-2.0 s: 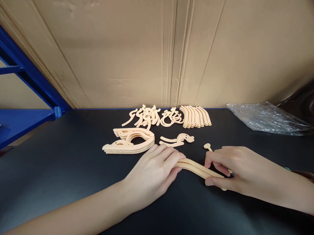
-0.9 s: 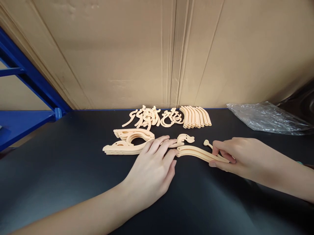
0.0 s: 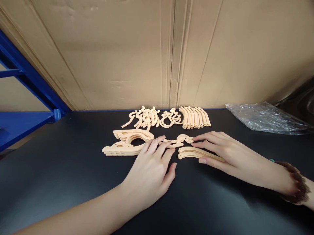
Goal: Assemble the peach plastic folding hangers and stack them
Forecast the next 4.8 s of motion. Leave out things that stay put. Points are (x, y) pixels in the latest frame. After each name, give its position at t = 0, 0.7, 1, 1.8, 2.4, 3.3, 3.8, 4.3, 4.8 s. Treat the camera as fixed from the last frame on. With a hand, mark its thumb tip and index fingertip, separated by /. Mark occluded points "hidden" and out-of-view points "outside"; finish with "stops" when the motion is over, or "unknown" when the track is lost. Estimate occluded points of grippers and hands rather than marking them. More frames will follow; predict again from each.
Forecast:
small curved peach hanger clip: (177, 145) (179, 143) (179, 143) (185, 143) (196, 146) (190, 162) (188, 156) (183, 134) (181, 135)
left hand: (174, 161)/(176, 151) (176, 163)/(178, 152) (176, 164)/(177, 151) (178, 162)/(181, 146) (183, 171)/(194, 153) (183, 165)/(184, 165) (175, 152)/(181, 154) (177, 136)/(173, 142) (174, 137)/(178, 138)
right hand: (199, 160)/(190, 149) (200, 157)/(192, 150) (199, 157)/(189, 147) (203, 151)/(195, 152) (206, 147)/(205, 146) (213, 170)/(208, 175) (202, 159)/(201, 157) (191, 133)/(189, 134) (190, 135)/(189, 137)

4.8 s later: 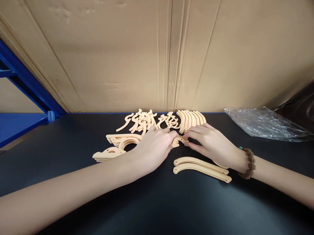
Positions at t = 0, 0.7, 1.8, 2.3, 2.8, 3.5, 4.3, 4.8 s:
long peach hanger arm: (202, 163) (202, 163) (202, 163) (202, 163) (202, 163) (200, 164) (191, 165) (195, 163)
peach hanger hook: (217, 164) (217, 164) (217, 164) (214, 159) (221, 152) (219, 141) (225, 134) (216, 134)
small curved peach hanger clip: (177, 141) (171, 151) stops
left hand: (170, 143)/(173, 145) (130, 159)/(135, 125) unknown
right hand: (186, 141)/(185, 143) (211, 148)/(206, 144) (215, 153)/(209, 145) (209, 159)/(212, 157) (215, 151)/(217, 154) (221, 148)/(216, 147) (226, 147)/(220, 150) (225, 145)/(220, 145)

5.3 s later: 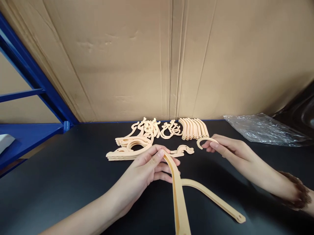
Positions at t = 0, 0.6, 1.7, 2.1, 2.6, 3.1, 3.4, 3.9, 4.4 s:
long peach hanger arm: (178, 189) (123, 183) (140, 168) (143, 161) (139, 163) (140, 164) (136, 164) (139, 163) (140, 163)
peach hanger hook: (209, 139) (189, 145) (186, 152) (186, 153) (188, 152) (185, 156) (189, 150) stops
left hand: (166, 148)/(172, 157) (172, 172)/(172, 181) (177, 174)/(172, 182) (178, 177)/(177, 178) (177, 174)/(173, 177) (180, 173)/(176, 177) (171, 171)/(174, 175) (174, 171)/(177, 168) (177, 174)/(181, 163)
right hand: (210, 144)/(205, 152) (184, 155)/(181, 159) (186, 161)/(176, 149) (185, 162)/(180, 154) (184, 160)/(184, 154) (179, 170)/(185, 163) (182, 160)/(183, 152) (185, 154)/(183, 148) (184, 157)/(181, 144)

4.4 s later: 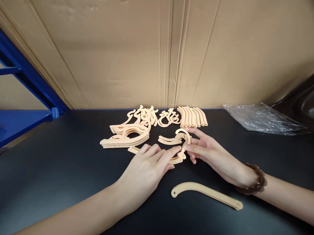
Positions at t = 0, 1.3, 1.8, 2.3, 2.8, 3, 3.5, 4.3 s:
long peach hanger arm: (136, 151) (132, 154) (128, 161) (164, 170) (164, 159) (159, 165) (147, 185) (149, 188)
long peach hanger arm: (208, 191) (208, 191) (208, 191) (208, 191) (208, 191) (184, 170) (188, 166) (185, 170)
peach hanger hook: (188, 136) (191, 136) (191, 137) (190, 140) (171, 133) (167, 134) (170, 136) (175, 140)
left hand: (174, 161)/(179, 150) (167, 161)/(180, 153) (165, 165)/(179, 158) (163, 170)/(176, 157) (174, 159)/(169, 160) (175, 149)/(163, 159) (170, 152)/(179, 153) (179, 159)/(183, 160)
right hand: (183, 144)/(179, 132) (184, 144)/(185, 130) (183, 146)/(183, 133) (181, 151)/(181, 135) (190, 200)/(186, 187) (186, 170)/(186, 177) (183, 170)/(182, 171) (183, 173)/(181, 167)

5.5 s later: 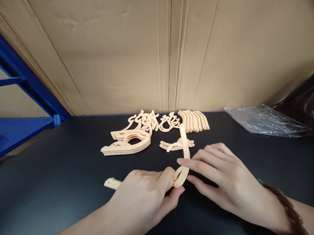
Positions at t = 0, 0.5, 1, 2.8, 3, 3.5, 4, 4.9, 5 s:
long peach hanger arm: (117, 185) (183, 188) (184, 183) (209, 182) (208, 177) (202, 168) (200, 171) (198, 173) (199, 174)
long peach hanger arm: (186, 150) (186, 147) (182, 159) (201, 157) (208, 150) (207, 138) (206, 137) (200, 141) (200, 143)
peach hanger hook: (175, 146) (180, 153) (183, 168) (203, 164) (206, 159) (200, 145) (200, 145) (195, 150) (195, 151)
small curved peach hanger clip: (178, 142) (178, 142) (178, 142) (188, 137) (183, 136) (177, 164) (177, 172) (177, 175) (177, 176)
left hand: (176, 184)/(169, 195) (178, 187)/(175, 191) (169, 174)/(178, 178) (170, 141)/(182, 138) (169, 139)/(184, 129) (177, 167)/(174, 178) (186, 177)/(173, 185) (181, 177)/(169, 186) (181, 176)/(169, 185)
right hand: (192, 174)/(179, 163) (199, 166)/(194, 174) (200, 165)/(205, 179) (222, 174)/(223, 184) (225, 176)/(223, 184) (211, 169)/(203, 170) (208, 171)/(211, 179) (206, 174)/(207, 181) (206, 174)/(205, 180)

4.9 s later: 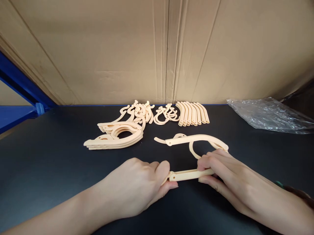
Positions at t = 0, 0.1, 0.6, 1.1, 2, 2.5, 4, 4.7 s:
long peach hanger arm: (193, 174) (194, 176) (195, 177) (199, 196) (175, 184) (180, 180) hidden (158, 149)
long peach hanger arm: (198, 137) (198, 139) (199, 140) (189, 150) (207, 138) (208, 145) hidden (171, 180)
peach hanger hook: (191, 148) (191, 149) (191, 150) (186, 157) (199, 143) (193, 151) hidden (162, 166)
small curved peach hanger clip: (176, 137) (176, 137) (176, 137) (176, 137) (176, 137) (176, 137) (205, 157) (213, 170)
small curved peach hanger clip: (167, 178) (167, 179) (161, 165) (154, 152) (184, 174) hidden hidden (171, 151)
left hand: (173, 178)/(159, 188) (173, 178)/(158, 186) (174, 182)/(160, 185) (152, 195)/(177, 197) (159, 189)/(178, 180) (154, 174)/(181, 170) unknown
right hand: (202, 177)/(203, 184) (202, 177)/(200, 182) (204, 176)/(201, 183) (210, 184)/(205, 187) (214, 165)/(203, 170) (217, 162)/(209, 161) (206, 156)/(200, 145) (208, 169)/(218, 179)

